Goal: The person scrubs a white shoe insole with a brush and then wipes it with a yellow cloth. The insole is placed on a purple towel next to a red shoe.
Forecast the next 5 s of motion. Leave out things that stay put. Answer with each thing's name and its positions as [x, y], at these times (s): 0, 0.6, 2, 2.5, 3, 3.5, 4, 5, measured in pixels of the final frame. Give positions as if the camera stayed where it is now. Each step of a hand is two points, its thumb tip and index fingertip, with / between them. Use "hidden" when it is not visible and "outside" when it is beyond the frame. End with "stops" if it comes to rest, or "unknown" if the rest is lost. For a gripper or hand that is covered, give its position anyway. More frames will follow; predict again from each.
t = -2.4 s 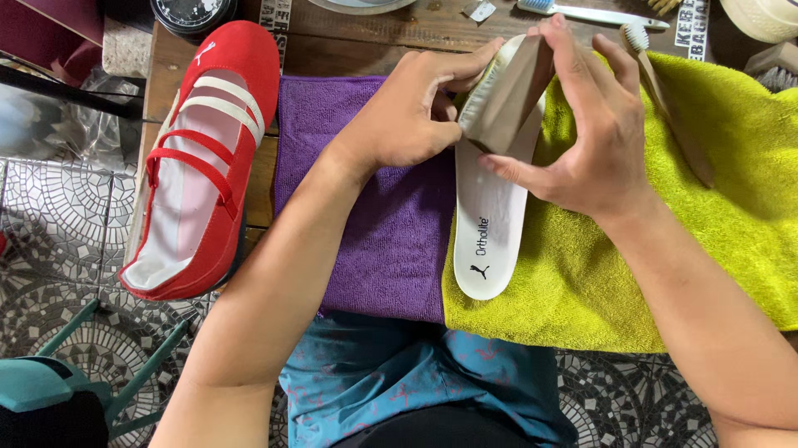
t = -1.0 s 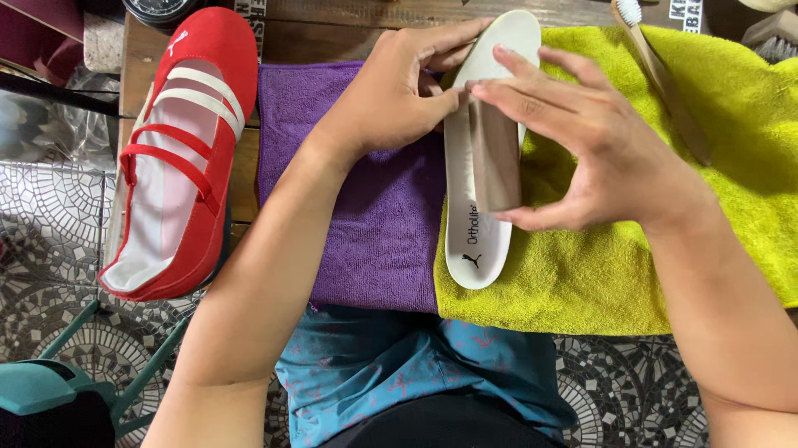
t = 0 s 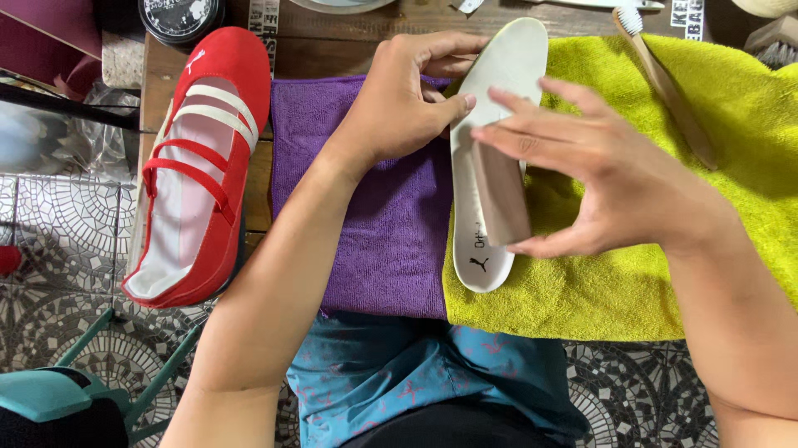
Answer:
white Ortholite insole: [494, 154] [496, 125] stops
wooden block brush with white bristles: [500, 187] [517, 150] [499, 179] [491, 191] [517, 130] [515, 162] [506, 208] [508, 155]
left hand: [474, 99]/[496, 44] [472, 70]/[488, 12] [487, 118]/[500, 23] [477, 115]/[494, 26] [480, 113]/[491, 53] [480, 117]/[489, 66] [480, 119]/[488, 62] [470, 110]/[496, 33]
right hand: [510, 250]/[475, 136] [503, 218]/[508, 86] [490, 241]/[480, 123] [487, 255]/[473, 142] [496, 192]/[537, 76] [509, 213]/[520, 110] [516, 253]/[500, 160] [482, 218]/[517, 110]

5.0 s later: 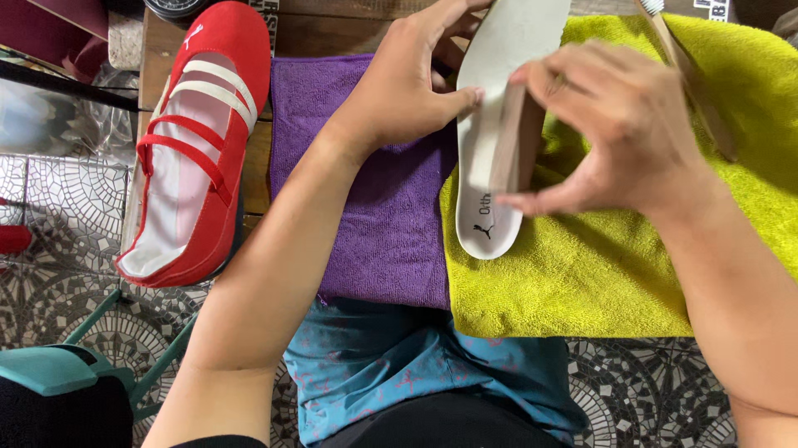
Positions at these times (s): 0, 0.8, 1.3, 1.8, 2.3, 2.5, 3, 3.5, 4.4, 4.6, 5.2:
wooden block brush with white bristles: [514, 139] [617, 27] [619, 25] [597, 37] [578, 51] [531, 87] [547, 163] [521, 98] [552, 93] [515, 106] [505, 183]
left hand: [476, 92]/[505, 9] [493, 112]/outside [492, 134]/outside [489, 182]/outside [491, 130]/[487, 15] [487, 83]/[477, 37] [482, 75]/[470, 38] [490, 47]/[505, 29] [487, 31]/[504, 34] [487, 29]/[499, 40] [488, 25]/[499, 27]
right hand: [485, 206]/[526, 92] [556, 61]/[685, 3] [567, 58]/[684, 10] [544, 78]/[658, 19] [531, 122]/outside [498, 146]/[567, 9] [558, 230]/[525, 102] [494, 160]/[540, 37] [521, 171]/[573, 24] [488, 173]/[542, 38] [505, 239]/[492, 113]

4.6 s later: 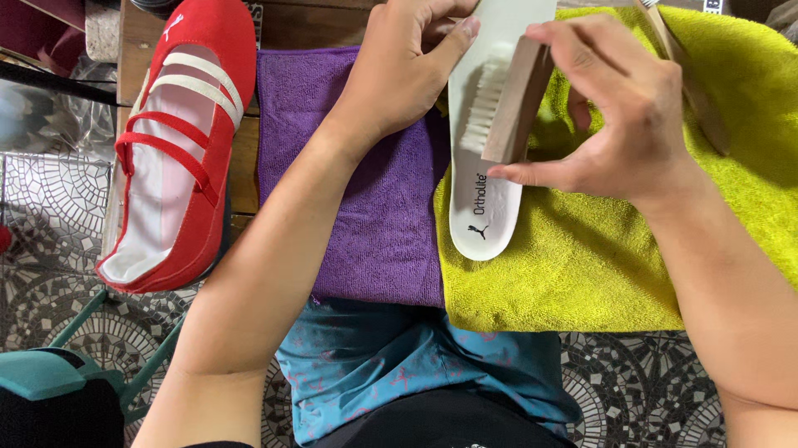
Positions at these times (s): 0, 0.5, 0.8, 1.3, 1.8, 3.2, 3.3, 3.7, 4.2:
white Ortholite insole: [491, 119] [495, 116] [487, 120] [491, 122] [492, 121] [494, 130] [493, 123] [537, 155] [515, 173]
wooden block brush with white bristles: [509, 102] [499, 181] [497, 143] [488, 140] [468, 167] [497, 55] [508, 52] outside [523, 56]
left hand: [479, 21]/[492, 33] [481, 18]/[492, 20] [474, 49]/[490, 33] [465, 43]/[483, 41] [465, 46]/[480, 46] [467, 34]/[487, 38] [469, 28]/[494, 19] [500, 83]/[516, 82] [484, 101]/[487, 119]
right hand: [482, 171]/[536, 31] [499, 237]/[486, 109] [482, 213]/[493, 84] [474, 202]/[490, 75] [463, 221]/[461, 98] [478, 135]/outside [494, 135]/outside [722, 38]/outside [507, 99]/[533, 4]

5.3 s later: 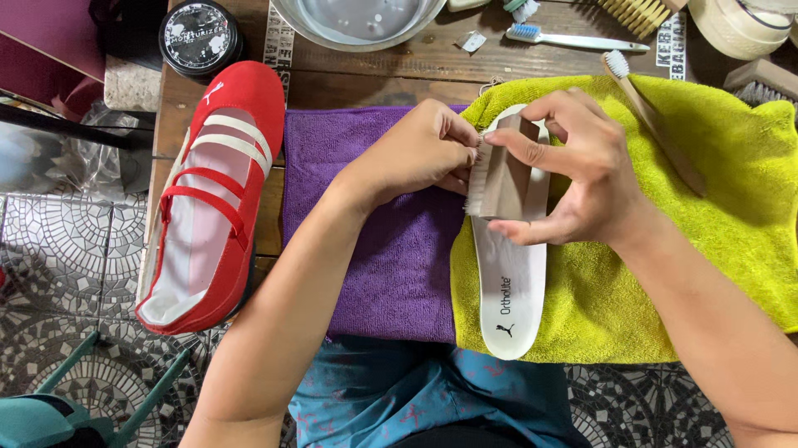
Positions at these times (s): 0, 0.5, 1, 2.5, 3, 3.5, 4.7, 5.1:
wooden block brush with white bristles: [501, 172] [512, 140] [521, 118] outside outside hidden [498, 168] [513, 147]
left hand: [469, 161]/[465, 170] [473, 159]/[477, 174] [484, 154]/[483, 172] [472, 142]/[488, 143] [464, 148]/[486, 145] [464, 151]/[484, 147] [453, 158]/[493, 157] [474, 161]/[498, 155]
right hand: [489, 212]/[497, 126] [490, 192]/[509, 112] [506, 162]/[526, 101] [394, 10]/outside [391, 26]/outside unknown

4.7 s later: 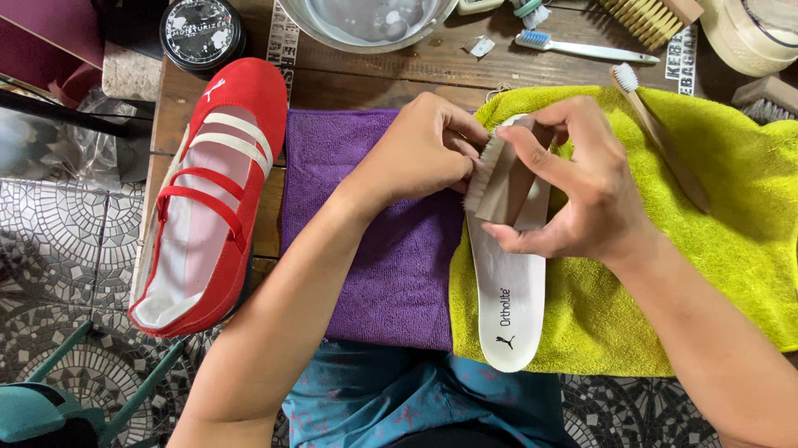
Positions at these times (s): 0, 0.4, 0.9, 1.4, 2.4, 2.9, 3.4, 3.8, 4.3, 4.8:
wooden block brush with white bristles: [501, 174] [518, 154] [512, 173] [518, 131] [519, 135] [495, 198] [517, 152] [498, 194] [504, 190] [518, 134]
left hand: [456, 163]/[496, 163] [478, 166]/[501, 160] [470, 164]/[498, 157] [476, 164]/[493, 159] [473, 162]/[496, 154] [465, 160]/[496, 159] [476, 162]/[493, 155] stops
right hand: [487, 207]/[511, 119] [499, 204]/[515, 116] [491, 212]/[514, 125] [505, 188]/[520, 102] [498, 183]/[521, 101] [484, 241]/[503, 155] [498, 200]/[523, 118] [488, 238]/[508, 151] [488, 231]/[516, 139] [498, 188]/[525, 106]

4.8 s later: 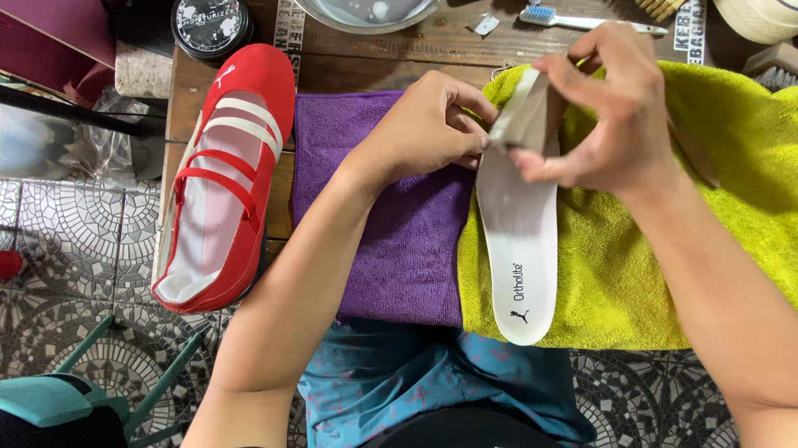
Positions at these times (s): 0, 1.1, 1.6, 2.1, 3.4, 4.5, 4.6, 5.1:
wooden block brush with white bristles: [526, 112] [528, 114] [507, 179] [523, 134] [508, 180] [558, 101] [556, 113] [558, 174]
right hand: [507, 167]/[533, 84] [513, 174]/[532, 94] [495, 220]/[513, 135] [505, 192]/[517, 102] [499, 229]/[517, 136] [542, 148]/[577, 53] [545, 164]/[568, 77] [562, 217]/[544, 146]

